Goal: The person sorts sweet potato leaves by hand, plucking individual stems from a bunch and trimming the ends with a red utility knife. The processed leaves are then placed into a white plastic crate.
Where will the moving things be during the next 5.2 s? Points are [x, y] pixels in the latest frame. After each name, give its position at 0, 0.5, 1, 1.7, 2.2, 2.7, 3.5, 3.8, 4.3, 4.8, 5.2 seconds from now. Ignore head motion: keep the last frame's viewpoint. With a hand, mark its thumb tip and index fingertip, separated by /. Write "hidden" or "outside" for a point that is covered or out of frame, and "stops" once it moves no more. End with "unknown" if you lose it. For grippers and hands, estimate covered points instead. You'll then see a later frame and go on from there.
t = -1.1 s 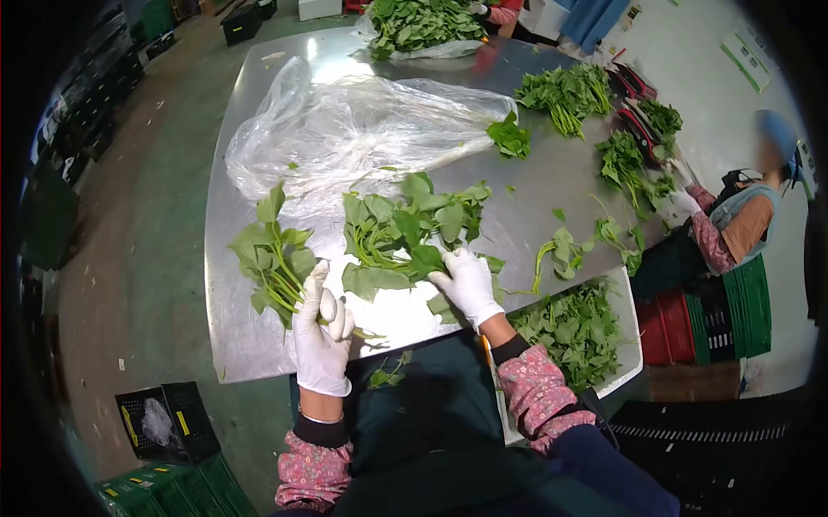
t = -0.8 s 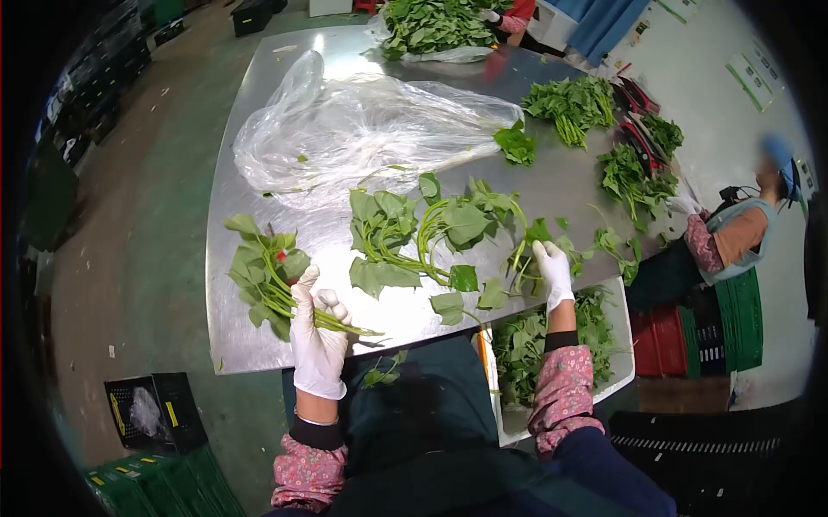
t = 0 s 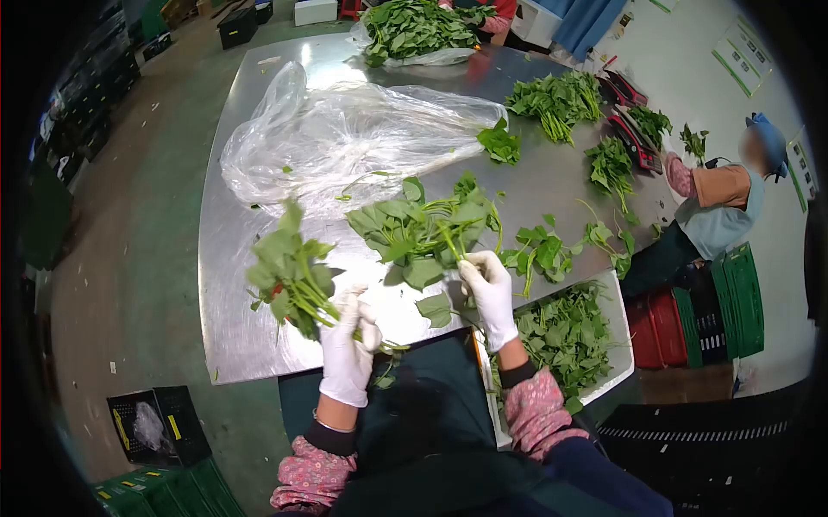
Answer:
bunch of sweet potato leaves: [295, 278] [325, 269] [340, 263] [331, 259] [314, 270] [333, 279] [345, 289] [348, 290] [358, 283] [262, 289] [252, 295]
leafy sweet potato sprig: [437, 230] [414, 239] [394, 239] hidden hidden hidden hidden hidden hidden hidden hidden
leafy sweet potato sprig: hidden hidden hidden [446, 246] [473, 237] [562, 237] [566, 245] [566, 245] [566, 245] hidden hidden
leafy sweet potato sprig: [382, 230] [382, 230] [382, 230] [382, 230] [382, 230] [382, 230] [386, 293] [383, 281] [451, 280] [290, 253] hidden
left hand: [348, 297]/[359, 286] [394, 293]/[400, 291] [392, 298]/[396, 300] [323, 287]/[334, 287] [322, 283]/[336, 279] [352, 286]/[371, 283] [387, 303]/[390, 309] [389, 310]/[393, 309] [413, 318]/[413, 316] [317, 281]/[322, 277] [313, 287]/[317, 279]
right hand: [460, 265]/[463, 262] [421, 312]/[424, 306] [430, 285]/[426, 282] [549, 246]/[542, 259] [509, 250]/[509, 227] [580, 249]/[600, 236] [423, 319]/[427, 308] [428, 319]/[427, 308] [419, 329]/[413, 331] [522, 262]/[536, 250] [400, 232]/[414, 234]

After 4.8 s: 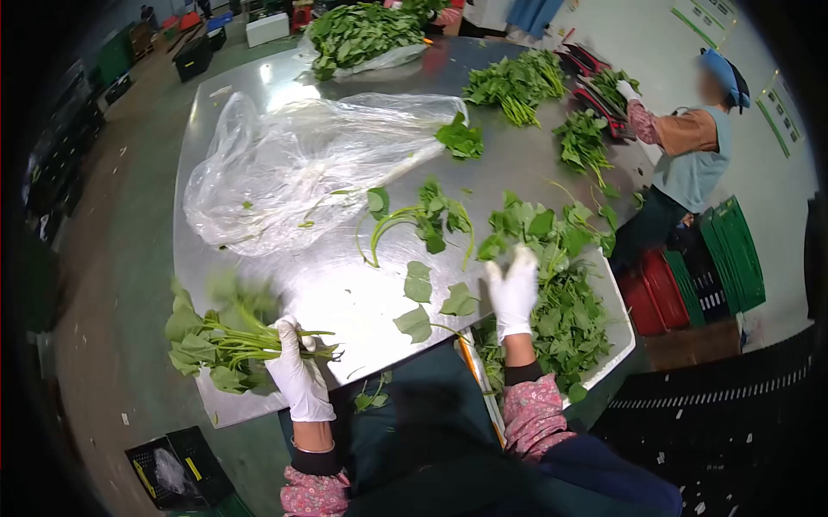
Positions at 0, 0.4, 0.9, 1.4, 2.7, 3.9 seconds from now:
bunch of sweet potato leaves: [233, 339] [226, 345] [258, 300] [261, 335] [222, 320] [244, 292]
bright green leaf cluster: [459, 138] [459, 138] [459, 138] [459, 138] [459, 138] [514, 196]
curved sweet potato stem: [411, 216] [409, 217] [360, 251] [277, 250] hidden hidden
loose pile of leaf trimmings: [533, 235] [533, 235] [533, 235] [533, 235] [602, 265] hidden
left hand: [283, 322]/[289, 317] [281, 328]/[284, 318] [328, 303]/[333, 304] [301, 311]/[305, 307] [231, 319]/[248, 313] [237, 344]/[243, 320]
right hand: [496, 263]/[509, 248] [366, 251]/[381, 250] [357, 336]/[362, 328] [419, 271]/[410, 280] [576, 271]/[585, 266] [533, 189]/[522, 179]

